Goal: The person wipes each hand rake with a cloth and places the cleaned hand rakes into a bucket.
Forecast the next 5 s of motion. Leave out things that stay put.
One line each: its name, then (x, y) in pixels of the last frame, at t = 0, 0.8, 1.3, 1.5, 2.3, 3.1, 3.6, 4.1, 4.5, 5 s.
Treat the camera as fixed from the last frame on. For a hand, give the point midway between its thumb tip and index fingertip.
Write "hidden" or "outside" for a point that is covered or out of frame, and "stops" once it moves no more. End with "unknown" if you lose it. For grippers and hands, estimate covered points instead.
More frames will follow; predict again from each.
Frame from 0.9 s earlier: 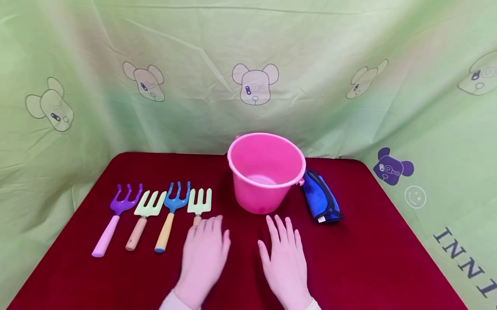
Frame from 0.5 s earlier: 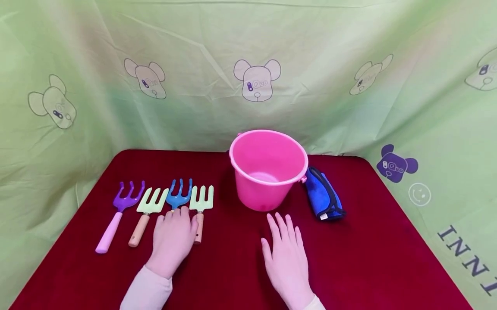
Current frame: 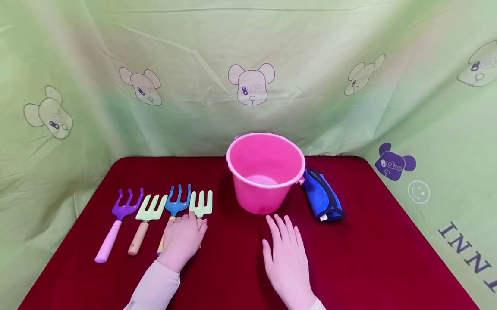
pale green hand rake with wooden handle: (200, 211) (199, 210) (199, 210) (198, 211) (192, 196) (233, 169) (251, 168) (258, 173) stops
blue cloth with black trim: (323, 196) (323, 196) (317, 192) (317, 192) (314, 192) (314, 193) (314, 193) (315, 191) (337, 164) (311, 161)
left hand: (202, 225) (202, 227) (201, 228) (198, 228) (196, 212) (233, 187) (249, 184) (255, 190) stops
right hand: (271, 231) (278, 226) (324, 180) (326, 187) (326, 189) (324, 190) (324, 190) (327, 186) (353, 157) (327, 158)

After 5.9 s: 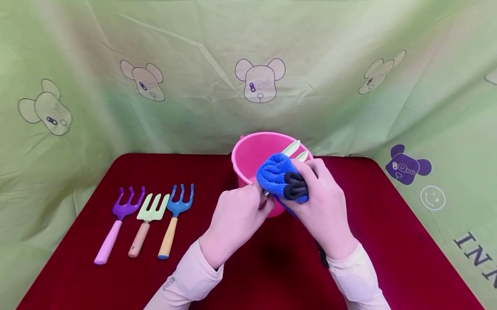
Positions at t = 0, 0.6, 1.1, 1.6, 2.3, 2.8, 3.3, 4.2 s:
blue cloth with black trim: (281, 178) (284, 180) (292, 178) (311, 171) (326, 172) (278, 193) (278, 192) (283, 187)
right hand: (289, 178) (293, 176) (301, 175) (320, 166) (338, 166) (287, 188) (289, 183) (296, 178)

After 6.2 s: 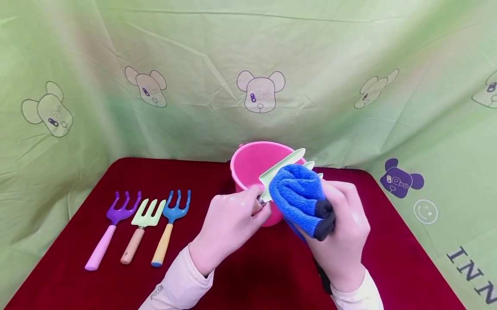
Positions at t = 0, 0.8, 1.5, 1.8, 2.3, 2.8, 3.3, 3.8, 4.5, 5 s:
pale green hand rake with wooden handle: (269, 189) (274, 192) (276, 193) (276, 195) (278, 195) (279, 193) (275, 185) (276, 183) (270, 180) (273, 187)
blue cloth with black trim: hidden (281, 200) (289, 196) (291, 195) (309, 187) (319, 181) (339, 177) (345, 185) (296, 203) (280, 202)
left hand: (265, 208) (271, 215) (272, 213) (270, 211) (274, 212) (273, 209) (273, 202) (272, 196) (268, 198) (266, 207)

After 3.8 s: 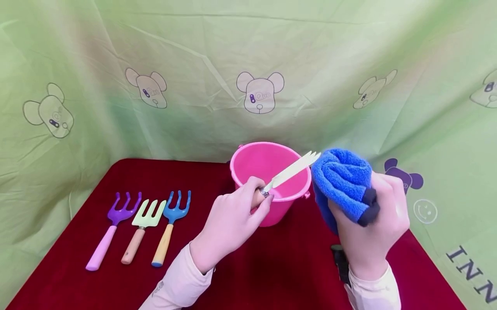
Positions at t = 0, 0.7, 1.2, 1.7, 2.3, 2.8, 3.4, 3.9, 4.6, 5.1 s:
pale green hand rake with wooden handle: (276, 183) (270, 180) (273, 187) (273, 188) (274, 192) stops
blue cloth with black trim: (343, 185) (295, 202) (279, 202) (280, 200) (293, 195) (305, 190) (318, 186) (323, 183) (278, 202) (278, 204)
left hand: (271, 196) (268, 198) (266, 206) (265, 210) (264, 209) (268, 206) (268, 205) (269, 204) (266, 212) (267, 212)
right hand: (355, 179) (312, 194) (293, 194) (296, 190) (311, 185) (323, 181) (332, 178) (338, 177) (290, 198) (291, 197)

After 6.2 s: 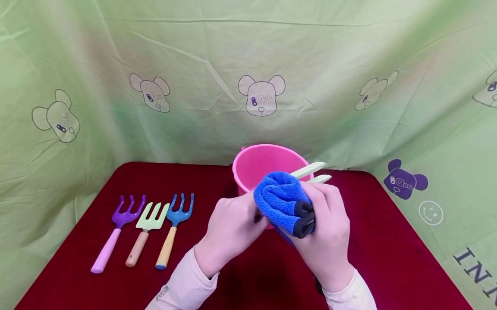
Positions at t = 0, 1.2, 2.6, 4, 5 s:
blue cloth with black trim: (283, 203) (297, 199) (309, 194) (322, 189) (340, 181)
right hand: (294, 198) (307, 192) (319, 187) (335, 181) (354, 172)

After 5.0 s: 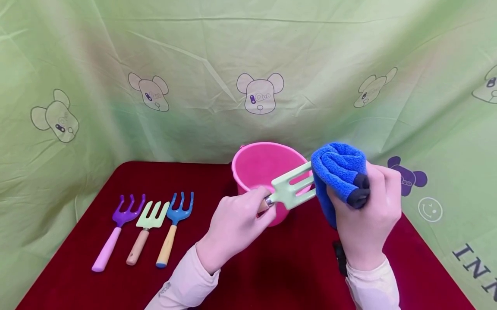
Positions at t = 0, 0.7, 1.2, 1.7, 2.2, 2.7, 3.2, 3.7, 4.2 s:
pale green hand rake with wooden handle: (282, 195) (281, 197) (279, 197) (278, 194) (278, 193) (278, 194) (280, 194) (278, 193) (263, 176)
blue cloth with black trim: (338, 178) (325, 189) (313, 199) (286, 206) (287, 202) (309, 191) (325, 184) (335, 183) (345, 182)
left hand: (274, 203) (274, 205) (274, 206) (273, 212) (272, 210) (274, 201) (273, 202) (271, 203) (260, 188)

